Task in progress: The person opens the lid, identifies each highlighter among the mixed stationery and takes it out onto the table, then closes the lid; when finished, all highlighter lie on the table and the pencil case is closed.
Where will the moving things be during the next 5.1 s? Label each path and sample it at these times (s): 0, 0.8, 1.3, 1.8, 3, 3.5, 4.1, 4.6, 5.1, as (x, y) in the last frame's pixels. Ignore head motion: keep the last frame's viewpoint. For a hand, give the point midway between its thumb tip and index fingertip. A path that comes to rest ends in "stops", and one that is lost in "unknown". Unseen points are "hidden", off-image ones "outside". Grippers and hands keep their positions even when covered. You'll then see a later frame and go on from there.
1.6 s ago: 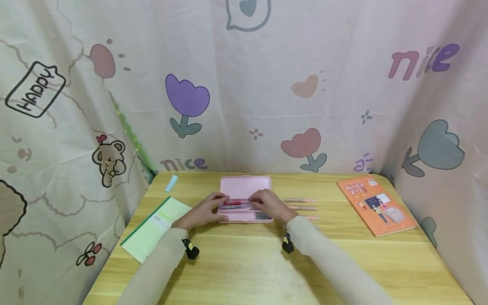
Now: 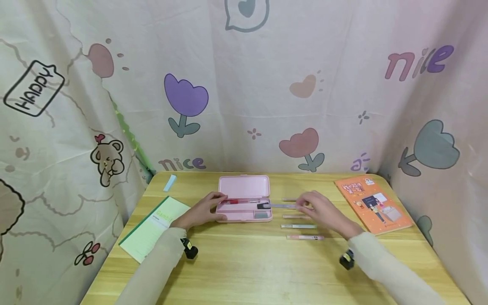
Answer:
grey-purple highlighter: (285, 206) (304, 253) stops
right hand: (292, 210) (318, 256) (318, 257) (317, 257) (266, 187) (264, 185) (265, 186) (265, 184) (259, 201)

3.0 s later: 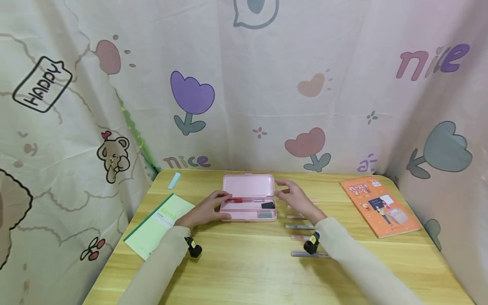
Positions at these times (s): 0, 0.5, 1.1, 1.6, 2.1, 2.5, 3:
right hand: (271, 187) (269, 185) (270, 186) (270, 184) (264, 201) (261, 210) (260, 211)

